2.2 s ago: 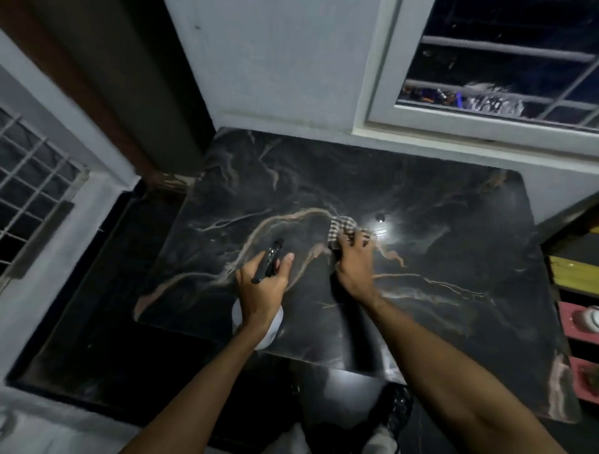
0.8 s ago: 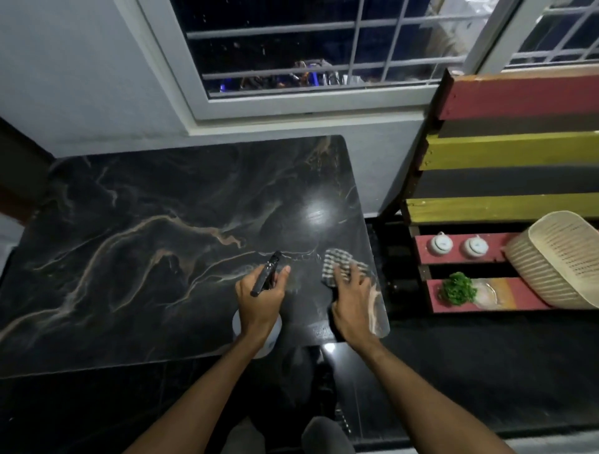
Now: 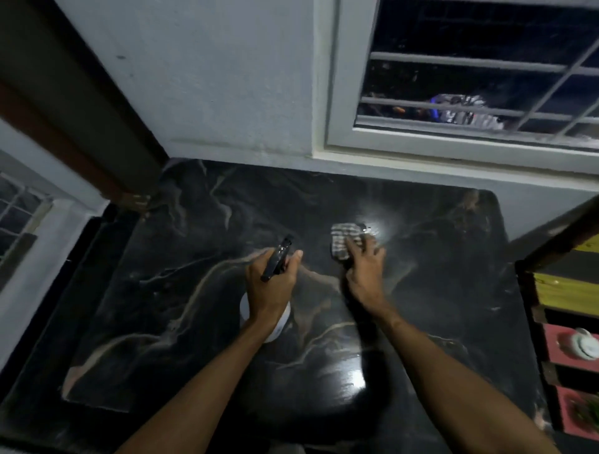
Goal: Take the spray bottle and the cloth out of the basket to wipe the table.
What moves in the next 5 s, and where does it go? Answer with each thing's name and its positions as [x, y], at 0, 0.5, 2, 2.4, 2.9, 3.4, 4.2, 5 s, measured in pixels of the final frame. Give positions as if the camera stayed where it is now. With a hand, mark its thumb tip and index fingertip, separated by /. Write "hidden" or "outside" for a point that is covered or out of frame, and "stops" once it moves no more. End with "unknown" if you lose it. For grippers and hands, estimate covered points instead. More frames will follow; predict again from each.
white spray bottle with black trigger: [269, 295] [193, 253] [405, 250] [366, 301] [140, 306] [17, 328] outside [146, 377]
checkered cloth: [349, 241] [242, 227] [481, 235] [412, 298] [276, 263] [140, 264] [271, 392] [272, 310]
left hand: [296, 252]/[289, 272] [219, 216]/[212, 228] [434, 214]/[418, 229] [397, 257]/[384, 277] [169, 257]/[161, 279] [44, 277]/[42, 295] [137, 386]/[131, 413] [180, 319]/[168, 344]
right hand: [352, 271]/[346, 240] [256, 243]/[239, 225] [499, 268]/[477, 237] [436, 335]/[412, 298] [272, 306]/[268, 269] [146, 295]/[137, 265] [285, 444]/[268, 389] [278, 351]/[269, 309]

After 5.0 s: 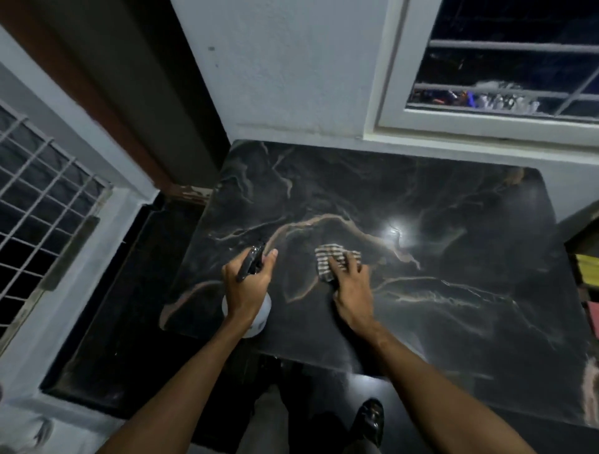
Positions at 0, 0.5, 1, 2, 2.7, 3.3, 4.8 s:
white spray bottle with black trigger: [247, 295] [175, 196] [180, 163] [341, 200] [416, 180] [369, 215] [507, 339]
checkered cloth: [336, 261] [235, 200] [231, 145] [417, 201] [514, 169] [414, 205] [566, 364]
left hand: [272, 252]/[263, 271] [197, 165]/[185, 181] [199, 136]/[190, 147] [367, 170]/[356, 185] [440, 155]/[432, 166] [397, 184]/[386, 200] [537, 301]/[529, 323]
right hand: [342, 295]/[332, 261] [251, 219]/[236, 198] [240, 162]/[233, 143] [425, 226]/[414, 203] [518, 196]/[513, 171] [415, 233]/[406, 206] [598, 412]/[565, 361]

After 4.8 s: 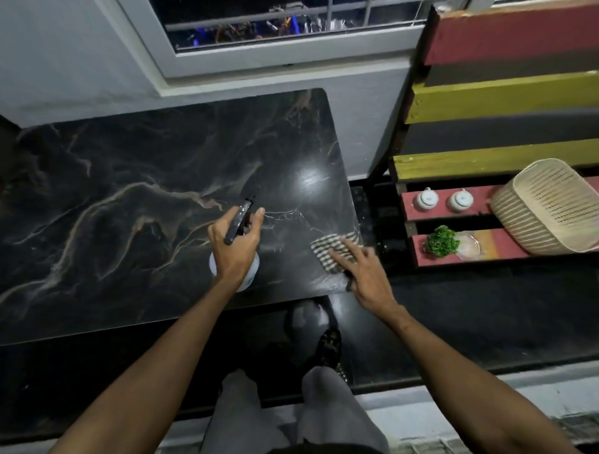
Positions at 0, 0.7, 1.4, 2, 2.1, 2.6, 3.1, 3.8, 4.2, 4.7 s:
white spray bottle with black trigger: [236, 250] [152, 245] [208, 230] [263, 182] [261, 171] [242, 146] [178, 219] [83, 294] [257, 254] [517, 180]
checkered cloth: [335, 252] [212, 282] [317, 260] [322, 162] [309, 156] [305, 90] [249, 206] [223, 278] [362, 230] [532, 203]
left hand: [259, 210]/[251, 231] [176, 205]/[171, 224] [231, 195]/[226, 214] [277, 150]/[273, 166] [274, 140]/[272, 155] [254, 120]/[251, 129] [196, 183]/[195, 201] [101, 249]/[97, 275] [275, 211]/[268, 237] [535, 151]/[523, 169]
right hand: [358, 279]/[333, 250] [219, 320]/[204, 284] [342, 289]/[315, 257] [342, 182]/[320, 163] [335, 171]/[310, 154] [308, 104]/[303, 94] [257, 235]/[244, 205] [243, 302]/[213, 279] [372, 239]/[358, 227] [547, 233]/[535, 204]

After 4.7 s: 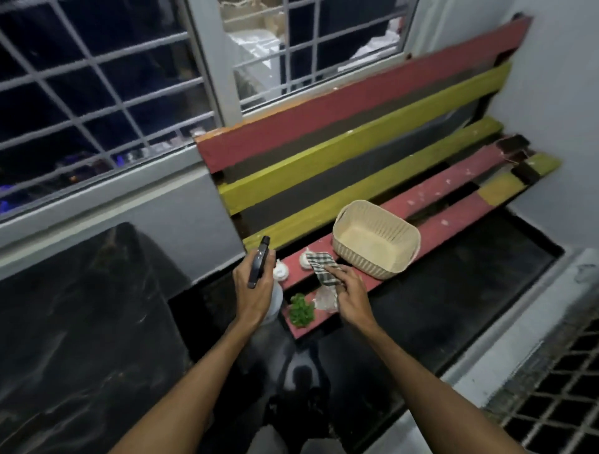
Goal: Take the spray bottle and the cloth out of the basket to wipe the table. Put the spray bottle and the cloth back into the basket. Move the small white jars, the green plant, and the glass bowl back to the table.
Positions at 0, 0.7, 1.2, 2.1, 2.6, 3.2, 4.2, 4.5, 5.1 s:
white spray bottle with black trigger: [261, 286] [365, 211] [359, 232] stops
checkered cloth: [324, 268] [392, 232] [385, 245] [381, 248] stops
small white jar: [280, 271] [280, 271] [280, 271] [282, 271] [265, 272] outside outside outside outside
small white jar: [307, 260] [307, 260] [307, 260] [309, 259] [308, 251] [135, 304] [1, 347] [1, 345] [12, 344]
left hand: [271, 250]/[270, 268] [385, 201]/[375, 204] [377, 236]/[372, 216] [294, 283]/[277, 266] [279, 275]/[263, 266] [21, 377]/outside outside outside outside
right hand: [343, 291]/[325, 269] [393, 243]/[388, 236] [382, 258]/[381, 250] [305, 269]/[314, 250] [301, 260]/[310, 245] [115, 323]/[128, 301] outside outside outside/[1, 334]

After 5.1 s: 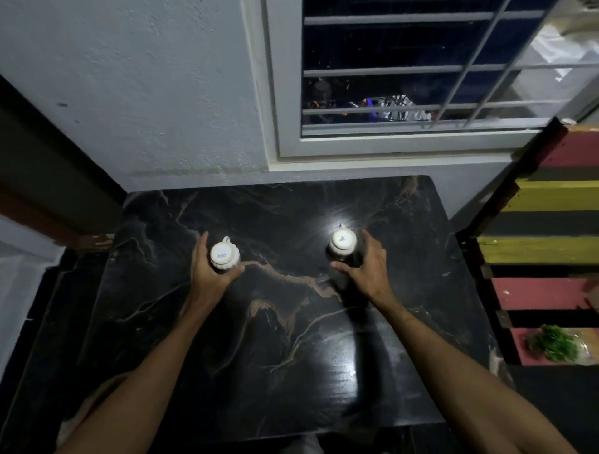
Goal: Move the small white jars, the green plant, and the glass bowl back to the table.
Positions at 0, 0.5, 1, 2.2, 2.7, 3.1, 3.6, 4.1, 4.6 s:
small green plant: [554, 344] [554, 344] [554, 344] [576, 344] [573, 316] [459, 278] [282, 241] [277, 229] [283, 213]
clear glass bowl: [581, 350] [581, 350] [581, 350] [582, 353] outside [521, 304] [318, 327] [296, 318] [295, 316]
left hand: [246, 272]/[209, 237] [478, 298]/[470, 263] [573, 380]/[562, 329] [572, 353]/[567, 337] [587, 341]/[567, 317] [475, 304]/[455, 279] [283, 265]/[276, 240] [280, 247]/[272, 227] [287, 229]/[279, 214]
right hand: [332, 265]/[363, 233] [532, 308]/[540, 296] outside [595, 362]/[588, 353] outside [538, 308]/[534, 304] [339, 330]/[335, 325] [303, 325]/[316, 319] [314, 289]/[320, 282]

